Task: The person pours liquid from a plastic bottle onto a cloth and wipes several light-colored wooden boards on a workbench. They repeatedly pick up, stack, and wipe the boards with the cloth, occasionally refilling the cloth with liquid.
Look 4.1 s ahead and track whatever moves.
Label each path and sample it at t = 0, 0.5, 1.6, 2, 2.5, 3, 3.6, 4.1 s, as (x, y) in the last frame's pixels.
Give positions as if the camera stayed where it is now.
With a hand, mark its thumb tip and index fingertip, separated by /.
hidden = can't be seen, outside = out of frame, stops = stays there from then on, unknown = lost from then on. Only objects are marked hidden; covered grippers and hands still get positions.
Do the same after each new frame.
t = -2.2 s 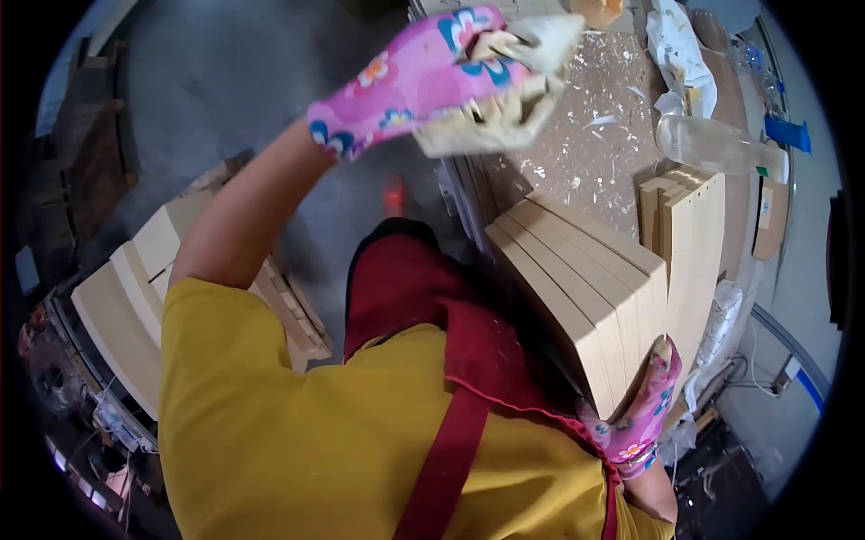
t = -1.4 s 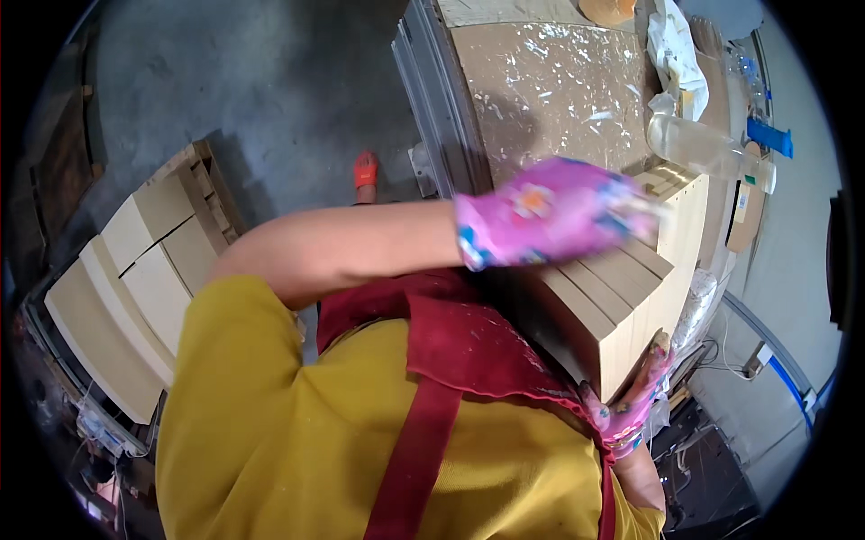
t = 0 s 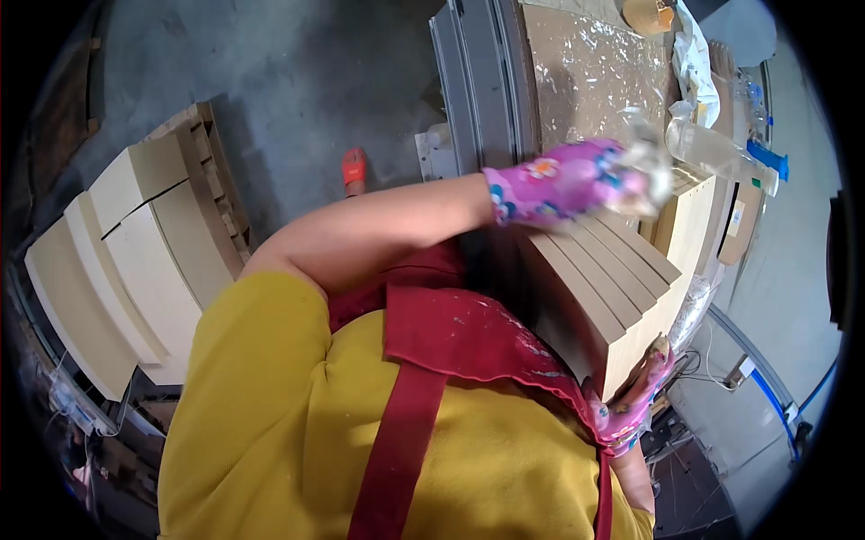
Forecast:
stained cream cloth: (646, 175) (628, 169) (644, 186) (663, 183) (534, 150) (663, 167) (605, 167) (585, 159)
stack of light wooden boards: (601, 286) (601, 279) (623, 299) (616, 304) (594, 279) (605, 283) (586, 289) (581, 292)
left hand: (628, 184)/(640, 179) (639, 197)/(640, 179) (618, 215)/(618, 194) (604, 205)/(623, 173) (531, 211)/(532, 200) (611, 167)/(622, 170) (590, 179)/(592, 177) (575, 195)/(573, 189)
right hand: (592, 394)/(658, 348) (583, 395)/(658, 350) (594, 384)/(669, 342) (600, 380)/(667, 333) (593, 385)/(667, 345) (585, 392)/(661, 344) (604, 381)/(653, 335) (580, 400)/(653, 353)

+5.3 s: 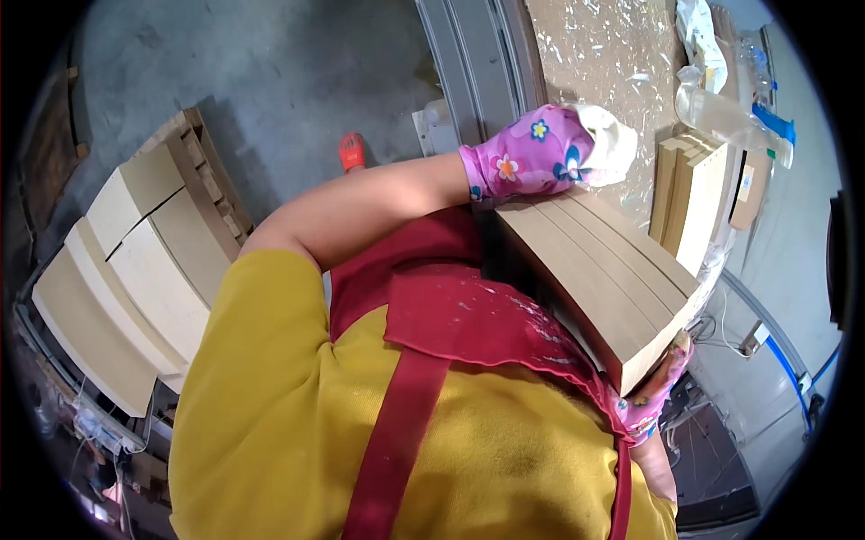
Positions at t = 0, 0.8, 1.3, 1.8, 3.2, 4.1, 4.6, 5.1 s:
stained cream cloth: (605, 148) (559, 148) (606, 144) (588, 144) (674, 273) (516, 147) (580, 144) (488, 136)
stack of light wooden boards: (597, 281) (604, 282) (601, 291) (597, 287) (619, 326) (602, 270) (609, 276) (610, 267)
left hand: (599, 168)/(596, 148) (532, 163)/(556, 154) (576, 211)/(592, 180) (564, 216)/(577, 188) (571, 302)/(614, 255) (519, 205)/(532, 176) (564, 197)/(574, 178) (463, 156)/(471, 139)
right hand: (600, 390)/(678, 339) (596, 383)/(670, 338) (589, 391)/(667, 338) (582, 391)/(664, 345) (605, 384)/(677, 319) (599, 386)/(668, 327) (599, 382)/(679, 332) (608, 379)/(684, 336)

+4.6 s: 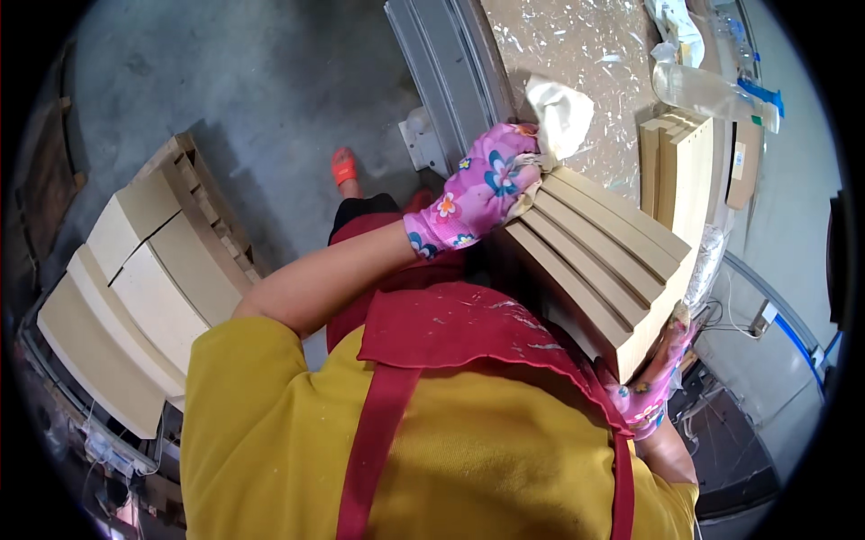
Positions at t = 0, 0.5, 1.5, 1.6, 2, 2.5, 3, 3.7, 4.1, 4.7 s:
stained cream cloth: (551, 132) (463, 136) (436, 149) (477, 126) (605, 154) (639, 157) (561, 132) (547, 142) (585, 173) (649, 245)
stack of light wooden boards: (597, 263) (598, 254) (592, 262) (591, 259) (613, 279) (617, 287) (593, 270) (586, 277) (591, 273) (590, 294)
left hand: (541, 187)/(549, 167) (439, 158)/(446, 141) (429, 138)/(437, 140) (475, 146)/(481, 141) (538, 218)/(555, 192) (598, 226)/(611, 192) (554, 181)/(565, 167) (541, 181)/(540, 165) (574, 183)/(577, 175) (611, 266)/(651, 240)
right hand: (598, 374)/(676, 314) (608, 369)/(682, 317) (598, 386)/(674, 334) (598, 379)/(673, 329) (607, 381)/(679, 325) (619, 359)/(651, 308) (600, 382)/(673, 324) (639, 353)/(659, 310) (597, 370)/(667, 318) (589, 370)/(652, 323)

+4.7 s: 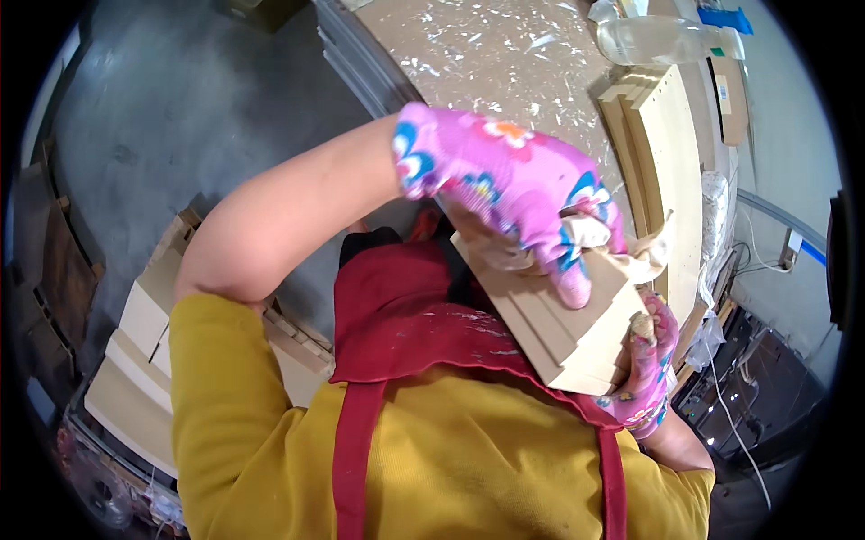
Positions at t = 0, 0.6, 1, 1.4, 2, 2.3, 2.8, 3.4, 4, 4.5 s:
stained cream cloth: (608, 246) (407, 49) (534, 173) (543, 167) (402, 116) (659, 207) (586, 140) (486, 140) (571, 186) (541, 168)
stack of light wooden boards: (557, 308) (548, 277) (555, 278) (555, 271) (566, 270) (592, 294) (560, 273) (571, 274) (567, 287) (566, 285)
left hand: (562, 282)/(614, 236) (453, 88)/(479, 70) (529, 147)/(548, 141) (557, 155)/(564, 140) (378, 109)/(382, 90) (572, 190)/(586, 148) (519, 78)/(571, 100) (470, 168)/(468, 147) (532, 193)/(542, 176) (539, 206)/(537, 192)
right hand: (584, 375)/(632, 325) (597, 364)/(636, 325) (586, 384)/(648, 329) (588, 385)/(650, 322) (656, 354)/(664, 313) (642, 357)/(664, 313) (592, 377)/(656, 324) (623, 368)/(666, 316) (603, 368)/(669, 304) (590, 373)/(665, 298)

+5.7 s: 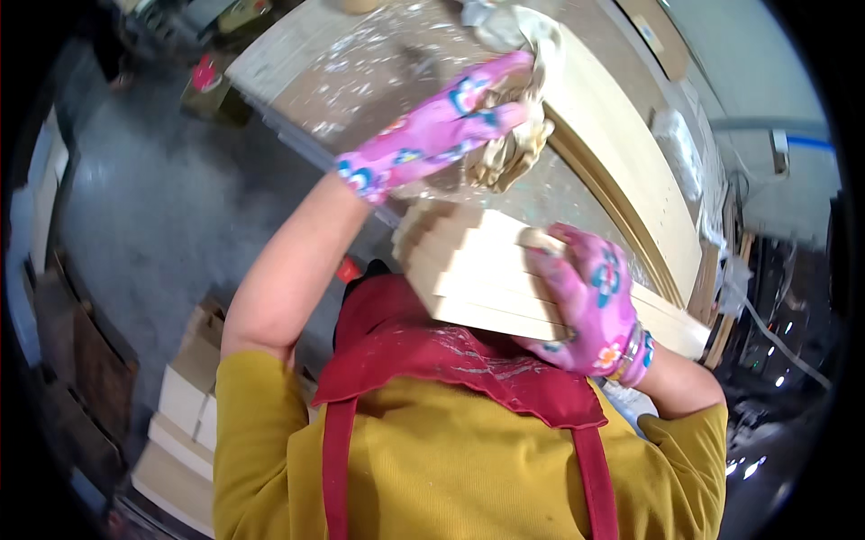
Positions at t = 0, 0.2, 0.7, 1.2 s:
stained cream cloth: (520, 121) (544, 167) stops
stack of light wooden boards: (493, 273) (578, 296) (591, 327) (598, 288)
left hand: (494, 107)/(494, 61) (407, 135)/(392, 60) (384, 239)/(379, 171) (359, 229)/(348, 162)
right hand: (520, 332)/(531, 245) (514, 332)/(516, 237) (489, 355)/(512, 269) (620, 334)/(664, 288)

